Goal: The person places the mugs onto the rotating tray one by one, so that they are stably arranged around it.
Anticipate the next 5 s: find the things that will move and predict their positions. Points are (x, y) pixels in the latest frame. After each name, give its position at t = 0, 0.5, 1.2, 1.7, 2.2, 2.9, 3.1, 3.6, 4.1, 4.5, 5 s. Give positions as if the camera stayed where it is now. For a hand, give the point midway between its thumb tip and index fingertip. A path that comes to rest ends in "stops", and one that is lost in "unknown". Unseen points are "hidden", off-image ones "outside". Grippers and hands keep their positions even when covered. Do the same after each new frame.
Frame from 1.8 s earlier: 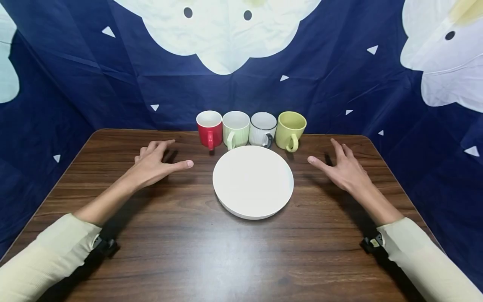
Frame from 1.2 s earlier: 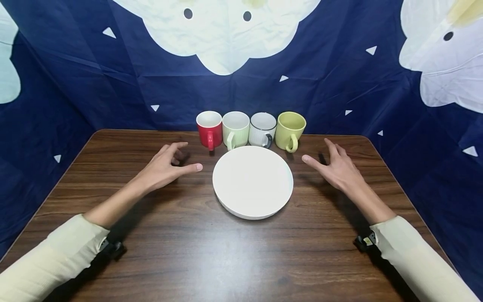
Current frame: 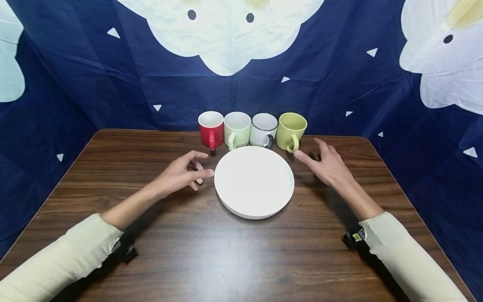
left hand: (204, 165) (208, 167) (215, 171) stops
right hand: (302, 143) (300, 143) (298, 143) (295, 143) (291, 143) (285, 139) (285, 139) (288, 138) (297, 141) (299, 142) (304, 145)

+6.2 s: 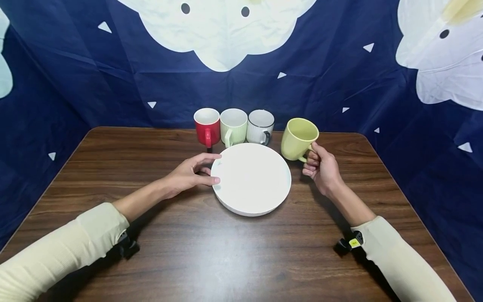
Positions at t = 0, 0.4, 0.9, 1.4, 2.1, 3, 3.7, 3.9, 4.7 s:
yellow-green mug: (299, 139) (301, 139) (302, 138) (300, 140) (293, 144) (283, 153) (275, 159) (274, 161) (265, 169)
right hand: (311, 150) (313, 150) (316, 150) (315, 153) (309, 157) (299, 166) (292, 172) (291, 174) (284, 180)

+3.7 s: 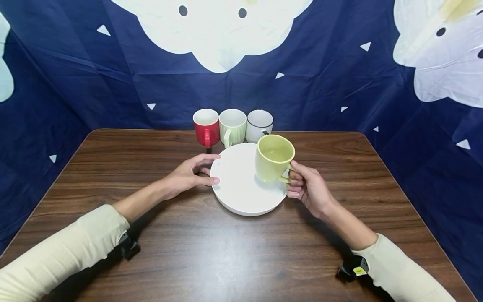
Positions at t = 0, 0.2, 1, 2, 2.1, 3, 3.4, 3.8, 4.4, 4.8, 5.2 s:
yellow-green mug: (274, 159) (272, 161) (263, 168) (254, 179) (253, 180) (248, 186) (247, 187) (253, 186) stops
right hand: (291, 171) (289, 173) (283, 179) (276, 184) (276, 185) (271, 190) stops

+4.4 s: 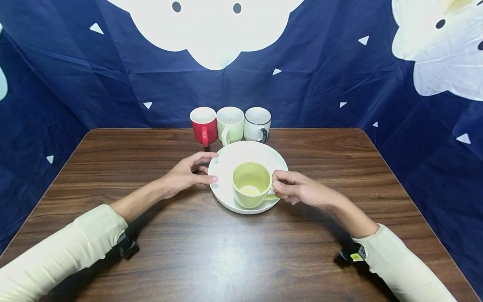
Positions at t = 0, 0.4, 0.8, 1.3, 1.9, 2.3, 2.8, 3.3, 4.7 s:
left hand: (210, 168) (210, 168) (210, 168) (209, 167) (205, 158) (199, 145) (199, 135) (200, 134) (184, 132)
right hand: (270, 190) (269, 189) (268, 190) (269, 187) (280, 172) (279, 172) (278, 171) (277, 172) (278, 165)

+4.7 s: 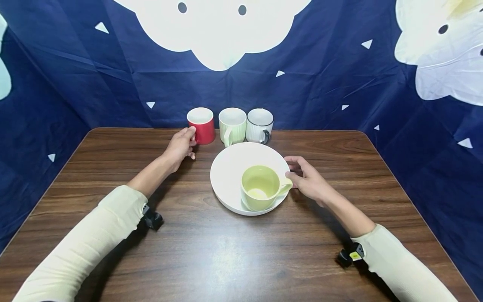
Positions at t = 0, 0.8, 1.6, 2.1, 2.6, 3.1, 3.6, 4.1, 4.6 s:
yellow-green mug: (260, 187) (264, 186) (269, 185) stops
red mug: (202, 126) (201, 127) (201, 128) (200, 129) (198, 131) (195, 134) (193, 138) (192, 142) (190, 142)
left hand: (187, 132) (185, 133) (182, 134) (182, 133) (183, 134) (175, 140) (173, 145) (170, 150) (163, 155)

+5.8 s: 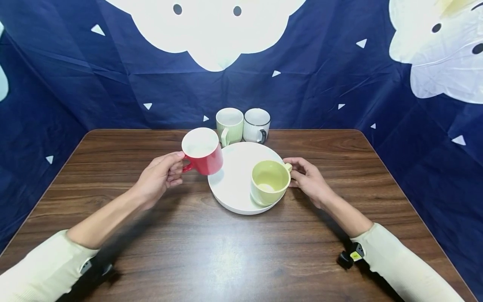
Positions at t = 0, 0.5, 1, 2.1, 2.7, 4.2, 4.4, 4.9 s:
yellow-green mug: (270, 182) (271, 182) (272, 181) (275, 178) (276, 177) (277, 174) stops
red mug: (202, 152) (207, 156) (214, 159) (225, 165) (234, 174) (239, 182) (241, 183) (245, 187)
left hand: (170, 162) (173, 164) (180, 165) (191, 169) (201, 174) (213, 179) (215, 178) (217, 178)
right hand: (280, 167) (279, 166) (279, 164) (277, 162) (277, 161) (273, 157) stops

